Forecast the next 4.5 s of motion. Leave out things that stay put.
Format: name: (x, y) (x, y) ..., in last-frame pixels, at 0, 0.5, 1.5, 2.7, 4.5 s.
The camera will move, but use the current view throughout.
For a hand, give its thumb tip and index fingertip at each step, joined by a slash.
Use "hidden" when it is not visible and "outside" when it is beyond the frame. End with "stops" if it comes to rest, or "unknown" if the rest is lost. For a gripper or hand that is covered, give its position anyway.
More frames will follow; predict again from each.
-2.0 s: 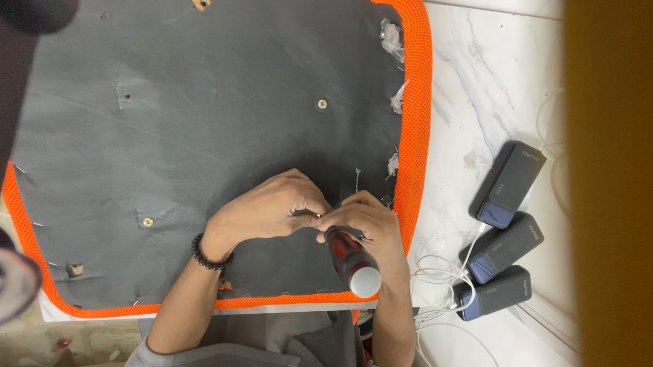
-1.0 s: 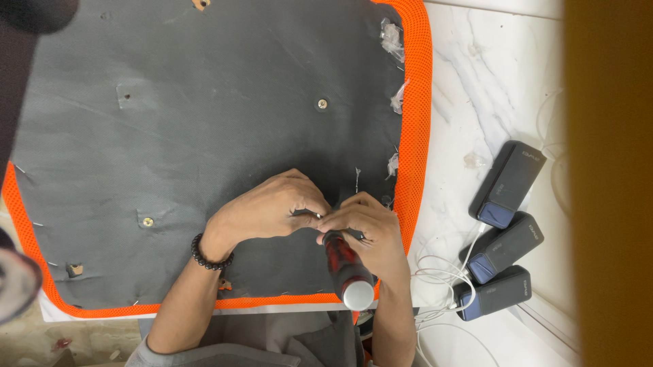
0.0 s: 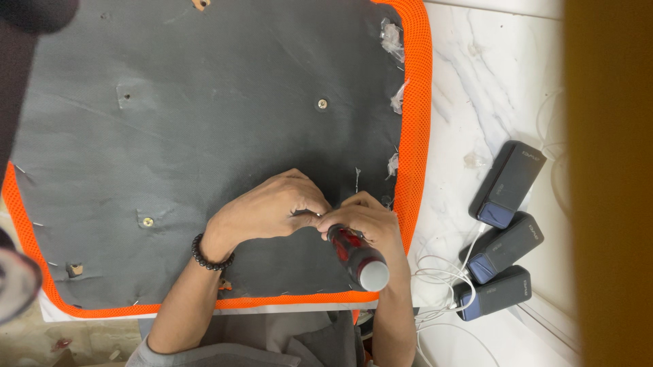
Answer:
red and black screwdriver: (347, 246) (345, 251) (336, 258) (348, 252) (321, 112)
small metal screw: (319, 215) (320, 215) hidden hidden (370, 231)
left hand: (323, 229)/(324, 226) (324, 231)/(323, 227) (322, 229)/(326, 229) (320, 223)/(328, 221) (0, 80)/outside
right hand: (319, 237)/(322, 224) (313, 236)/(323, 225) (329, 248)/(328, 231) (327, 247)/(322, 225) (320, 133)/(318, 137)

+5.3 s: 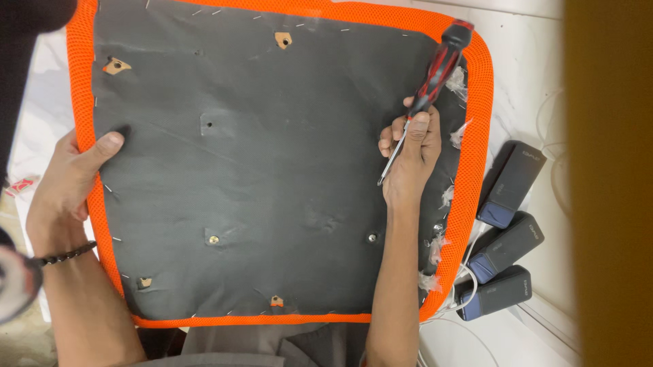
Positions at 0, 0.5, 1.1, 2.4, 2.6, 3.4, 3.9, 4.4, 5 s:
red and black screwdriver: (428, 94) (414, 89) (233, 212) (200, 265) (199, 263) (195, 270) (201, 256) stops
orange-edged chair seat with gray underside: (284, 159) (299, 136) (305, 141) stops
left hand: (124, 128)/(122, 115) (133, 102)/(138, 95) (204, 153)/(198, 145) (219, 239)/(228, 221) (227, 235)/(228, 225) (231, 233)/(236, 219) stops
right hand: (426, 115)/(403, 107) (416, 116)/(391, 97) (237, 229)/(222, 214) (218, 261)/(204, 244) (212, 259)/(200, 243) (204, 276)/(199, 243) (210, 259)/(210, 229) (214, 259)/(204, 232) (212, 257)/(206, 226)

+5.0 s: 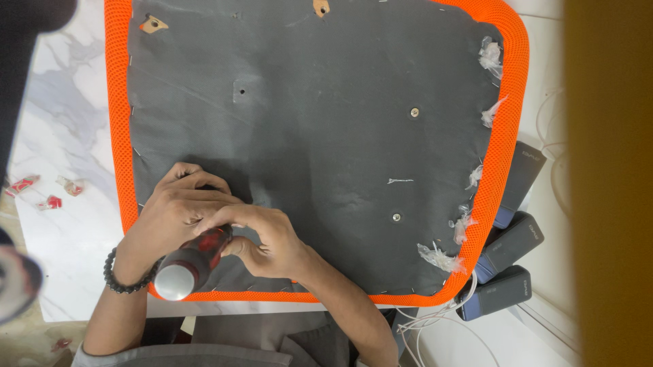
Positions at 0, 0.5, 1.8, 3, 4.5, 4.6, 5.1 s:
red and black screwdriver: (207, 246) (202, 250) (206, 242) (204, 238) (203, 239) (209, 242) (183, 257)
left hand: (227, 221)/(233, 209) (229, 221)/(234, 211) (226, 221)/(236, 207) (225, 230)/(235, 209) (225, 219)/(231, 210) (227, 222)/(235, 208) (226, 240)/(224, 223)

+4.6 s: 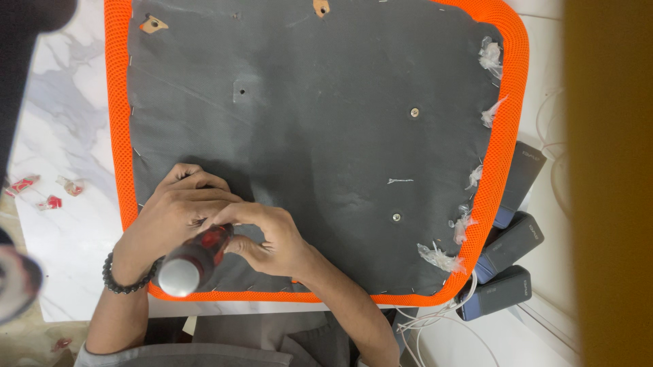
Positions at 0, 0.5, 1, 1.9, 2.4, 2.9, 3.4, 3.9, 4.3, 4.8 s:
red and black screwdriver: (209, 243) (184, 258) (208, 238) (207, 246) (200, 252) (212, 238) (196, 240) (200, 254) (195, 250) (193, 236)
left hand: (227, 223)/(235, 209) (226, 241)/(225, 224) (228, 229)/(230, 216) (235, 225)/(227, 216) (234, 231)/(230, 216) (235, 223)/(231, 211) (235, 233)/(226, 218) (235, 225)/(230, 211) (235, 237)/(228, 219) (232, 239)/(232, 219)
right hand: (219, 249)/(216, 218) (209, 246)/(206, 227) (219, 230)/(215, 219) (225, 223)/(222, 222) (221, 228)/(219, 221) (223, 225)/(225, 218) (217, 227)/(218, 219) (220, 231)/(219, 224) (215, 237)/(215, 223) (216, 235)/(219, 220)

